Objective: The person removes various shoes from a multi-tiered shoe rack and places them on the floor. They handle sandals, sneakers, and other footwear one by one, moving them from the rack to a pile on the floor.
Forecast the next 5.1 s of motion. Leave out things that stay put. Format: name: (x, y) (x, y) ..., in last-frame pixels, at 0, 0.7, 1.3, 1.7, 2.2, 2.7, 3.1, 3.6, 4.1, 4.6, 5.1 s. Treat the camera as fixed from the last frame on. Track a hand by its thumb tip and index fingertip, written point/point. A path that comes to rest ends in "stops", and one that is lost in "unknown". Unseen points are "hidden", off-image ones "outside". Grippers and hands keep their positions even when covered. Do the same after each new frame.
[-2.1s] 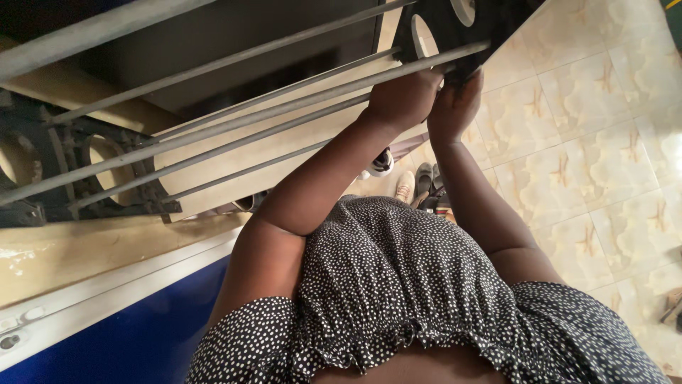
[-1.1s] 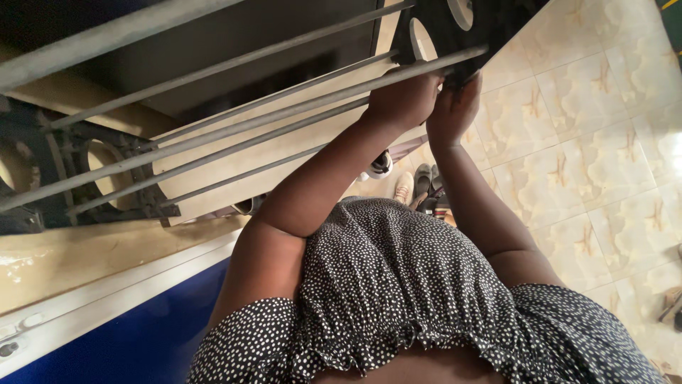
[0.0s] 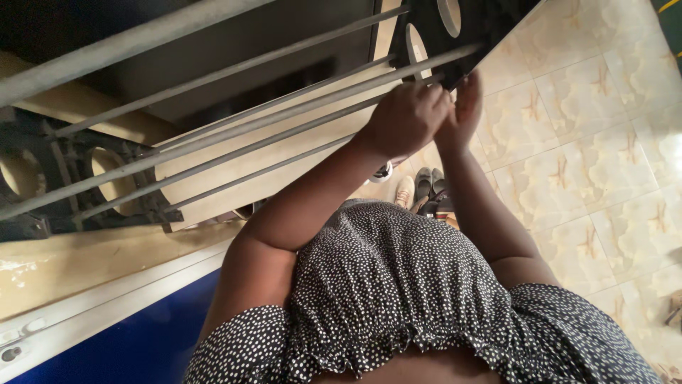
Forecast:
black shoe rack with grey metal rods: (261, 119) (258, 107) (261, 112) (265, 108) (268, 108) (268, 110) (265, 105) (273, 99) (234, 136) (223, 140) (223, 130)
left hand: (447, 107)/(440, 100) (449, 63)/(449, 59) (446, 66)/(470, 46) (447, 56)/(452, 40) (446, 58)/(455, 41) (445, 63)/(450, 50) (457, 57)/(455, 56) (464, 55)/(460, 50) (439, 60)/(435, 41) (249, 134)/(215, 114) (76, 223)/outside
right hand: (444, 90)/(469, 60) (469, 48)/(478, 27) (475, 47)/(477, 33) (482, 47)/(484, 31) (482, 46)/(482, 37) (479, 51)/(475, 43) (469, 51)/(477, 40) (472, 48)/(484, 31) (459, 53)/(478, 35) (393, 133)/(442, 112) (106, 200)/(55, 175)

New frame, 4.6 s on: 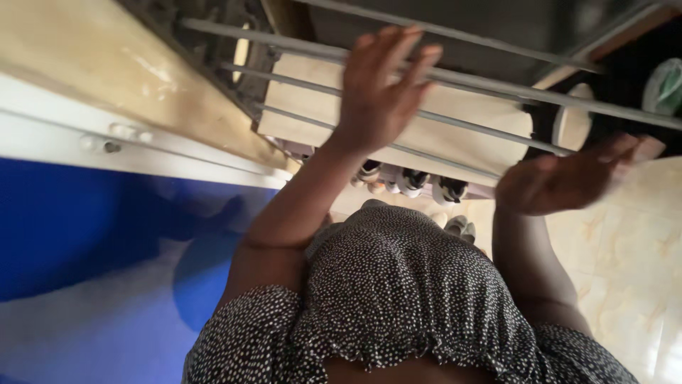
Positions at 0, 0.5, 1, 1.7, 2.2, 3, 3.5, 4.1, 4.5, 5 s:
black shoe rack with grey metal rods: (410, 75) (399, 67) (399, 61) (388, 60) (404, 60) (407, 62) (395, 63) (401, 73) stops
left hand: (430, 83)/(429, 48) (226, 68)/(172, 33) (231, 51)/(205, 26) (245, 59)/(231, 42) (260, 95)/(242, 73) (284, 110)/(241, 97) (432, 131)/(445, 113) (504, 149)/(518, 149) (502, 149)/(521, 146) (509, 147)/(520, 143)
right hand: (553, 163)/(627, 172) (283, 63)/(269, 15) (279, 37)/(271, 28) (277, 62)/(265, 52) (342, 127)/(335, 102) (356, 122)/(348, 102) (483, 147)/(485, 146) (517, 157)/(527, 149) (521, 155)/(526, 149) (523, 156)/(527, 150)

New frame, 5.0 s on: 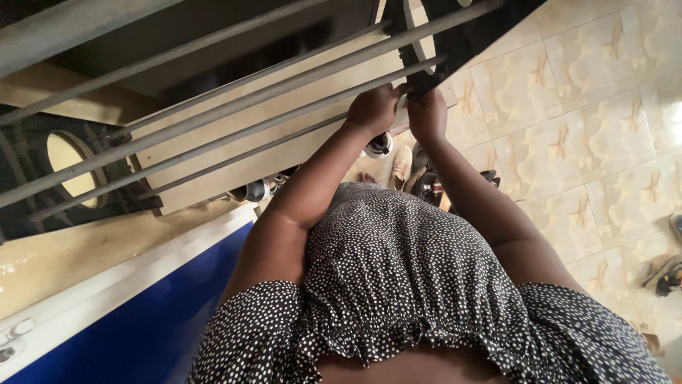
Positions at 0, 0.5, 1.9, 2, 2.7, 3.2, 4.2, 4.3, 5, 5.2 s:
black shoe rack with grey metal rods: (256, 98) (258, 93) (243, 90) (244, 90) (246, 95) (246, 90) (242, 83) (247, 85) (233, 80) (236, 73)
left hand: (396, 98)/(405, 88) (396, 97)/(405, 92) (396, 70)/(407, 57) (396, 71)/(406, 58) (397, 62)/(405, 51) (401, 60)/(411, 51) (363, 109)/(366, 89) (365, 108)/(369, 93) (338, 115)/(332, 107) (290, 133)/(284, 133)
right hand: (414, 98)/(415, 89) (412, 97)/(414, 87) (448, 53)/(459, 29) (449, 54)/(457, 30) (453, 53)/(462, 28) (448, 57)/(452, 35) (470, 60)/(442, 38) (472, 51)/(445, 30) (410, 116)/(465, 75) (340, 144)/(372, 106)

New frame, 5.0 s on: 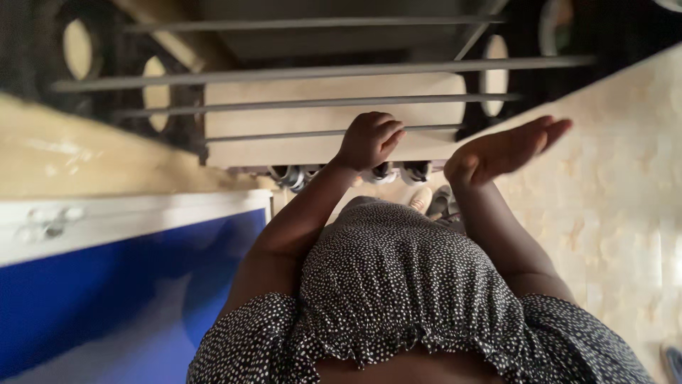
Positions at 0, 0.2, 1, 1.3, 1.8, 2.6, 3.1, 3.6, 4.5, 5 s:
black shoe rack with grey metal rods: (325, 75) (333, 69) (321, 74) (321, 73) (319, 74) (325, 74) (328, 73) (351, 55) (363, 56) (351, 61)
left hand: (401, 135)/(398, 126) (359, 134)/(354, 133) (128, 101)/(79, 88) (121, 103)/(76, 78) (130, 105)/(71, 82) (156, 101)/(113, 83) (158, 92)/(119, 75) (147, 88)/(120, 78) (128, 84)/(107, 73) (145, 92)/(110, 82)
right hand: (477, 153)/(542, 133) (416, 154)/(464, 129) (253, 77)/(231, 65) (253, 73)/(232, 64) (253, 74)/(233, 67) (253, 79)/(235, 71) (241, 79)/(216, 63) (522, 99)/(536, 59) (667, 87)/(659, 44) (618, 86)/(617, 55)

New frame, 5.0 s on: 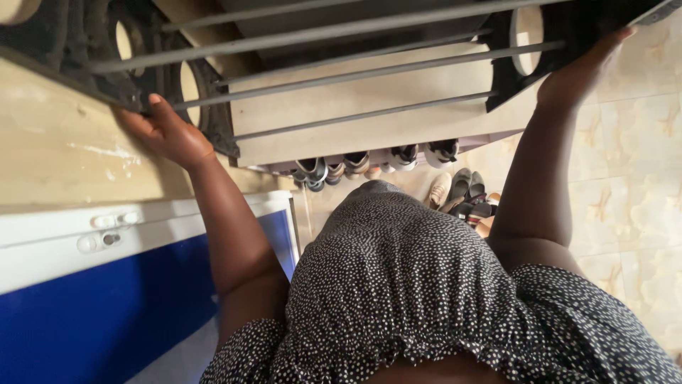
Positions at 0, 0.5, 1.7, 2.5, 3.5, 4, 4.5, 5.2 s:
black shoe rack with grey metal rods: (346, 45) (339, 39) (357, 48) (363, 43) (257, 81) stops
left hand: (150, 99)/(117, 94) (160, 100)/(128, 86) (185, 104)/(153, 102) (193, 109)/(165, 103) (354, 104)/(332, 75) (414, 147)/(397, 113) (433, 184)/(418, 150) (472, 235)/(470, 199)
right hand: (629, 39)/(627, 7) (586, 35)/(588, 21) (581, 62)/(595, 52) (567, 69)/(582, 51) (461, 98)/(517, 66) (424, 143)/(448, 102) (439, 181)/(454, 138) (475, 237)/(493, 205)

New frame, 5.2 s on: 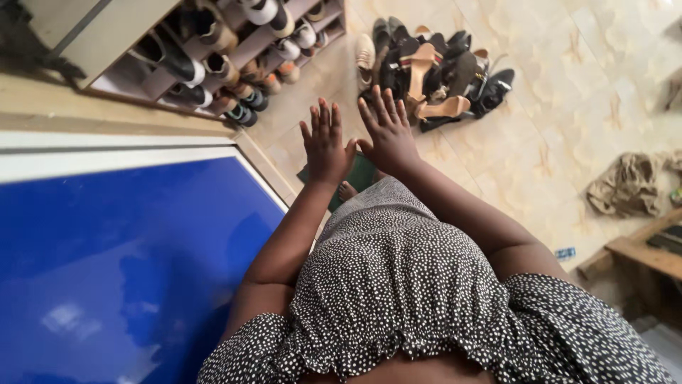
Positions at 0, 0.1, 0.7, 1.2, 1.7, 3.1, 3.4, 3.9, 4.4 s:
tan high-heeled sandal: (419, 70) (419, 70) (419, 70) (419, 70) (419, 70) (432, 57) (436, 67) (444, 80) (397, 93)
tan high-heeled sandal: (443, 108) (443, 108) (443, 108) (443, 108) (443, 108) (466, 55) (457, 76) (417, 113) (422, 109)
left hand: (357, 140)/(334, 103) (375, 136)/(355, 99) (409, 117)/(404, 81) (401, 136)/(401, 115) (399, 144)/(401, 132) (439, 116)/(445, 103) (438, 126)/(450, 111) (378, 88)/(378, 75) (399, 109)/(402, 97)
right hand: (357, 143)/(362, 99) (377, 138)/(384, 96) (432, 119)/(446, 84) (412, 131)/(420, 107) (399, 142)/(409, 133) (463, 111)/(450, 89) (445, 125)/(447, 93) (439, 131)/(441, 129) (422, 158)/(421, 155)

